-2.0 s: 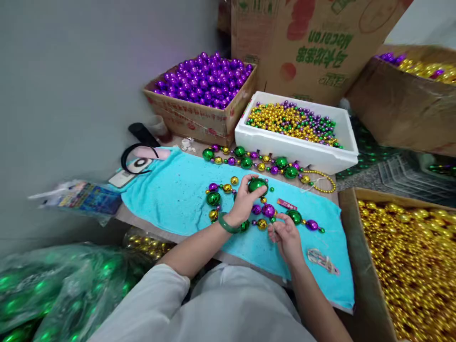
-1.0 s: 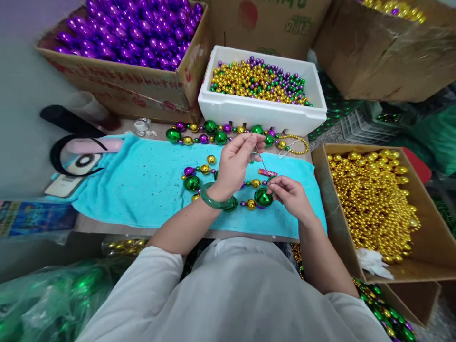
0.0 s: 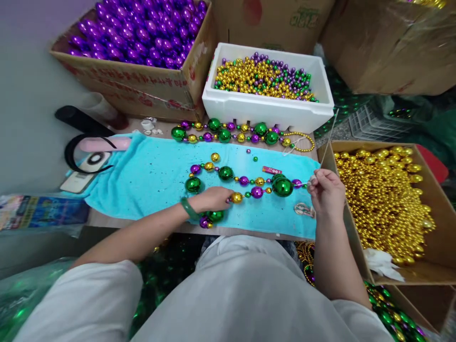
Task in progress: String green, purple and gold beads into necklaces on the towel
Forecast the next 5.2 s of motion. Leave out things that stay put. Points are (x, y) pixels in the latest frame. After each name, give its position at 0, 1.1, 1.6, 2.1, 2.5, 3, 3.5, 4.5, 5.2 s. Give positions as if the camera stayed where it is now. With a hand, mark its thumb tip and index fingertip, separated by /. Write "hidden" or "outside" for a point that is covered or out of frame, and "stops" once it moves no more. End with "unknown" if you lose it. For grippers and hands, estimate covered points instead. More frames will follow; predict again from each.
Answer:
large green bead: (283, 187) (278, 197) (269, 203) (259, 209) stops
medium gold bead: (215, 158) (215, 158) (215, 158) (218, 154) (220, 151) (238, 145) hidden hidden hidden
small purple bead: (248, 151) (248, 151) (248, 151) (248, 151) (248, 151) (248, 151) (248, 151) (251, 147) (252, 142)
long thin beading needle: (328, 143) (296, 147) (294, 156) (291, 165) (290, 170) (255, 169) (289, 170) hidden (272, 171)
left hand: (227, 204)/(230, 203) (255, 209)/(257, 187) (251, 201)/(249, 199) (226, 157)/(225, 152) (223, 155)/(224, 149) (234, 143)/(232, 142) (241, 161)/(246, 159) (249, 152)/(254, 150) (250, 141)/(251, 141)
right hand: (315, 173)/(316, 174) (302, 184)/(301, 183) unknown

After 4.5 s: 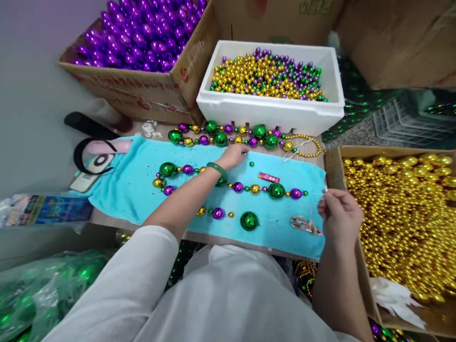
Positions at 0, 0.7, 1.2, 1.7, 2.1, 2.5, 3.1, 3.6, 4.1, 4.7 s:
medium gold bead: hidden hidden hidden (234, 160) (236, 156) (237, 155) (245, 161) (254, 168) (274, 178) (268, 183)
small purple bead: (246, 152) (239, 150) (243, 155) (271, 190) (265, 194) (267, 194) (267, 192) (271, 192) (278, 188) (273, 192)
small green bead: (252, 164) (252, 164) (252, 164) (252, 164) (252, 164) (252, 164) hidden hidden (254, 163) (250, 152)
long thin beading needle: hidden (262, 182) (260, 181) (264, 181) (255, 180) (256, 181) (260, 180) (264, 182) (269, 170) (259, 170)
left hand: (245, 157)/(249, 155) (238, 148)/(240, 148) (243, 154)/(242, 150) (236, 166)/(240, 161) (236, 153)/(236, 152) (236, 151)/(236, 151) (249, 165)/(245, 155) (258, 177)/(256, 164) (255, 170)/(255, 164) (248, 148)/(248, 148)
right hand: (324, 192)/(324, 192) (273, 200)/(273, 202) (269, 197)/(270, 200) (272, 196)/(272, 198) (266, 199)/(266, 201) (268, 199)/(268, 202) (269, 198)/(270, 200) (272, 195)/(273, 197) (280, 192)/(280, 194) (275, 195)/(275, 199)

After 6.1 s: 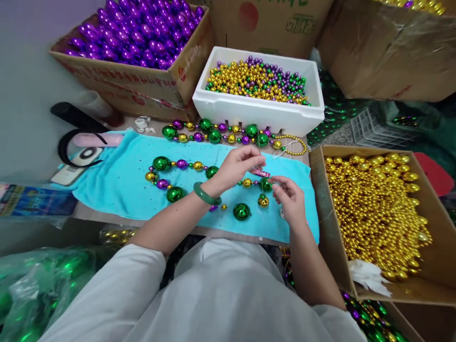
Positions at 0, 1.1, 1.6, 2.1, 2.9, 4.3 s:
green, purple and gold bead necklace: (212, 174) (213, 179) (210, 174) (200, 182) (195, 188) (199, 177)
large green bead: (242, 212) (225, 215) (176, 190) stops
medium gold bead: (263, 201) (241, 193) stops
small green bead: (263, 193) (251, 195) stops
long thin beading needle: (262, 169) hidden hidden hidden outside hidden
left hand: (267, 158)/(260, 163) (232, 212)/(229, 195) (191, 200)/(188, 191) (149, 188)/(152, 182) (206, 197)/(203, 201) (211, 195)/(212, 196)

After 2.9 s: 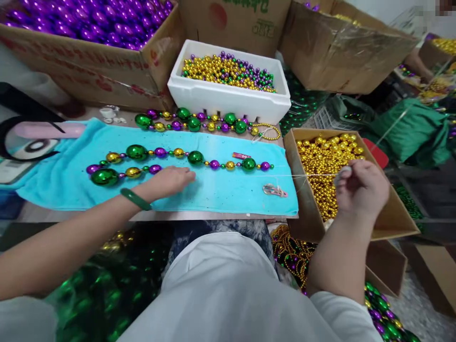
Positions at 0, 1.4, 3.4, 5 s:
green, purple and gold bead necklace: (178, 158) (181, 155) hidden (201, 153)
right hand: (353, 164)/(354, 165) (298, 170)/(296, 171) (286, 131)/(282, 140) outside/(449, 105)

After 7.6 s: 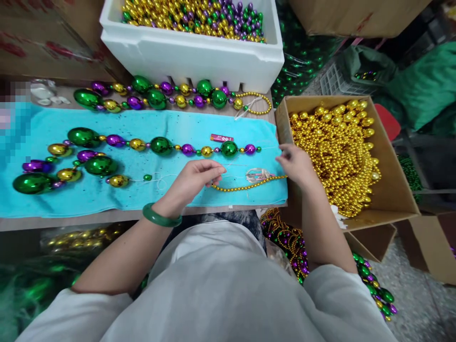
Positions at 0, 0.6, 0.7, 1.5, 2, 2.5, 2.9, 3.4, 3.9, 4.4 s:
strand of small gold beads: (248, 186) (241, 189) (241, 188) (241, 189) (256, 186) (251, 187) (249, 187) (245, 189) (258, 188) (261, 184)
small scissors: (259, 175) (257, 175) (257, 175) (262, 174) (241, 194) (252, 188) (263, 164) (265, 175) stops
left hand: (229, 170)/(224, 175) (226, 163)/(221, 166) (225, 163)/(220, 166) (221, 162)/(218, 165) (227, 172)/(225, 178) (229, 179)/(225, 185) (220, 177)/(216, 183) (213, 176)/(210, 180) (235, 178)/(231, 180) (228, 174)/(228, 179)
right hand: (276, 157)/(275, 152) (262, 176)/(263, 174) (265, 173)/(264, 168) (263, 164)/(261, 171) (240, 180)/(230, 182) (248, 177)/(247, 180) (255, 162)/(259, 157) (274, 177)/(273, 180) (267, 209)/(264, 210) (228, 187)/(228, 187)

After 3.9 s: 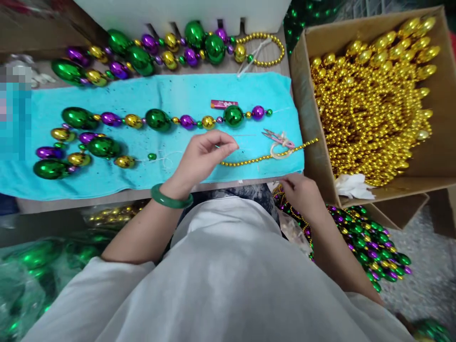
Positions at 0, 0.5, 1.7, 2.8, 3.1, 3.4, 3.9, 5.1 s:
strand of small gold beads: (269, 157) (272, 153) (273, 151) (252, 156) (255, 155) (255, 156) (269, 155) (270, 155)
left hand: (240, 146)/(236, 149) (232, 143)/(234, 149) (228, 134)/(227, 137) (229, 144)/(230, 151) (227, 144)/(229, 147) (226, 143)/(227, 148) (237, 144)/(236, 150) (222, 134)/(226, 139)
right hand: (280, 181)/(276, 183) (233, 158)/(234, 159) (230, 144)/(234, 149) (224, 138)/(228, 144) (239, 127)/(240, 133) (247, 128)/(248, 133) (234, 145)/(232, 149) (224, 136)/(227, 137)

